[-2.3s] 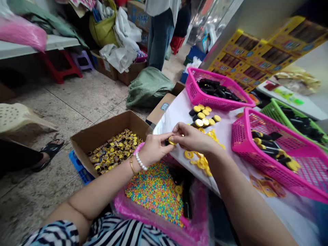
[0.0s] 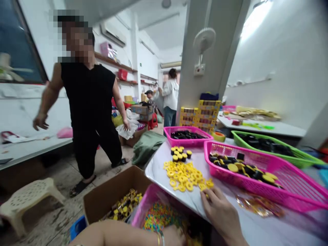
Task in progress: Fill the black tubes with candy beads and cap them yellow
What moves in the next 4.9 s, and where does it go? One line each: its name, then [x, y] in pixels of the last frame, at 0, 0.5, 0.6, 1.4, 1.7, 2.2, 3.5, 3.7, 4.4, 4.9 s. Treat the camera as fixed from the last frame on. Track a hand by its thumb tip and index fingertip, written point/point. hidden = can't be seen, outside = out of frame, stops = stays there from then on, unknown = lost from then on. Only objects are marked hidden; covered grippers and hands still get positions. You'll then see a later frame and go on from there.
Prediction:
black tube: hidden hidden hidden [168, 226] [168, 227] [163, 230] outside [170, 245] [166, 182] [163, 176]
yellow flip cap: hidden [204, 194] [204, 194] [204, 194] [204, 194] [204, 194] [204, 194] [204, 194] [204, 194] [215, 187]

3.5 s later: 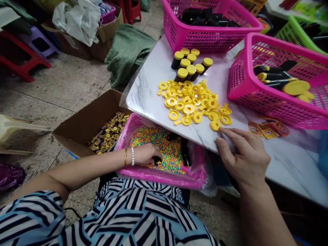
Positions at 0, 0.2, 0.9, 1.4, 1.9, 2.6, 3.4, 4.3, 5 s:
black tube: [157, 159] [161, 162] [166, 120] [158, 109] [158, 111] [155, 112] [156, 108] [155, 111] [155, 113]
yellow flip cap: [215, 125] [215, 125] [215, 125] [248, 121] [166, 109] [162, 109] [162, 108] [162, 107] [160, 110]
left hand: [155, 163]/[162, 162] [159, 168]/[168, 162] [167, 127]/[170, 116] [163, 115]/[164, 102] [162, 118]/[164, 108] [161, 115]/[164, 110] [164, 110]/[166, 109] [166, 116]/[169, 107] [167, 118]/[168, 114]
right hand: [218, 140]/[221, 129] [223, 140]/[226, 129] [220, 131]/[226, 122] [244, 119]/[247, 113] [167, 105]/[169, 104] [162, 102]/[167, 105] [162, 104]/[166, 106] [162, 105]/[168, 105] [158, 109]/[167, 107]

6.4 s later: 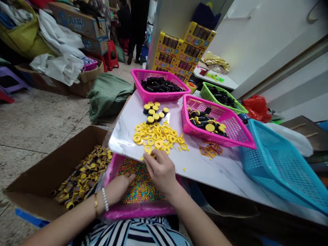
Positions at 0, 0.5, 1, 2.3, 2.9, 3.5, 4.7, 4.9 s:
black tube: [130, 163] [135, 177] [135, 177] hidden [138, 140] [195, 106] hidden hidden
yellow flip cap: [131, 160] [139, 173] [139, 173] hidden [144, 139] [198, 104] hidden hidden
yellow flip cap: hidden hidden hidden [157, 155] [188, 151] [190, 152] [193, 155] [192, 157]
left hand: [127, 188]/[133, 185] [132, 150]/[132, 148] [140, 143]/[140, 142] unknown
right hand: [147, 159]/[145, 154] [175, 165]/[175, 159] [189, 154]/[186, 159] [159, 157]/[161, 155] [189, 150]/[190, 144] [190, 152]/[188, 148] [191, 154]/[194, 151] [190, 155]/[194, 151]

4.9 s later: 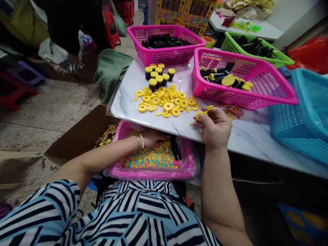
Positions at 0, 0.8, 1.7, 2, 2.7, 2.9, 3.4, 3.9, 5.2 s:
black tube: hidden [155, 155] [186, 131] [188, 133] [191, 133] [191, 133] [191, 133] [187, 135] hidden
yellow flip cap: [201, 116] [201, 116] [206, 120] [193, 127] [195, 131] [194, 131] [194, 129] [191, 131] hidden
left hand: [160, 144]/[167, 141] [152, 158]/[158, 155] [188, 134]/[190, 128] [193, 137]/[188, 134] [192, 137]/[187, 134] [191, 135]/[188, 135] [195, 130]/[195, 136] [193, 136]/[192, 135] unknown
right hand: [199, 114]/[203, 110] [198, 115]/[202, 111] [205, 113]/[204, 118] [194, 119]/[197, 125] [194, 123]/[198, 128] [194, 124]/[197, 128] [194, 123]/[197, 128] [191, 128]/[201, 129] [217, 80]/[217, 76]

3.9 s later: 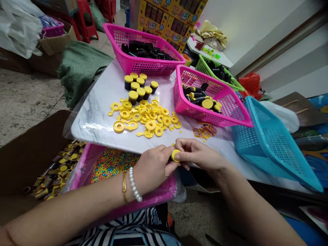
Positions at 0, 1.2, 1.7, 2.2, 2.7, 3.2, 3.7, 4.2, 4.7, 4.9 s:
black tube: hidden hidden [149, 166] [149, 163] [139, 177] [138, 177] [135, 169] [129, 165] [126, 158] [137, 147]
right hand: [176, 156]/[186, 153] [198, 98]/[198, 94] [200, 151]/[196, 143] [175, 159]/[171, 157] [168, 182]/[161, 178] [160, 173]/[158, 170] [148, 164]/[148, 159] [146, 156]/[144, 156] unknown

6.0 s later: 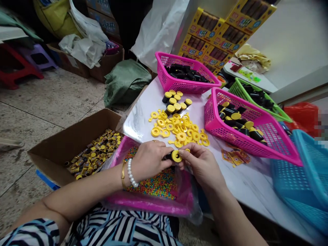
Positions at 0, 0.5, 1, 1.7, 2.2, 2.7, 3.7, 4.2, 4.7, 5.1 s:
black tube: [170, 156] [174, 162] [172, 156] [170, 155] [171, 156] hidden hidden hidden hidden hidden
black tube: hidden hidden hidden hidden hidden hidden [170, 165] [170, 165] [166, 170] [172, 178]
left hand: [173, 160]/[171, 158] [180, 154]/[180, 165] [182, 161]/[181, 149] [179, 160]/[177, 155] [172, 162]/[176, 150] [158, 137]/[158, 132] [156, 174]/[153, 176] [161, 172]/[159, 170] [163, 175]/[165, 167] [144, 176]/[146, 177]
right hand: [179, 151]/[181, 153] [177, 152]/[180, 154] [182, 151]/[180, 151] [174, 151]/[183, 156] [170, 154]/[172, 153] [255, 128]/[269, 116] [191, 166]/[189, 161] unknown

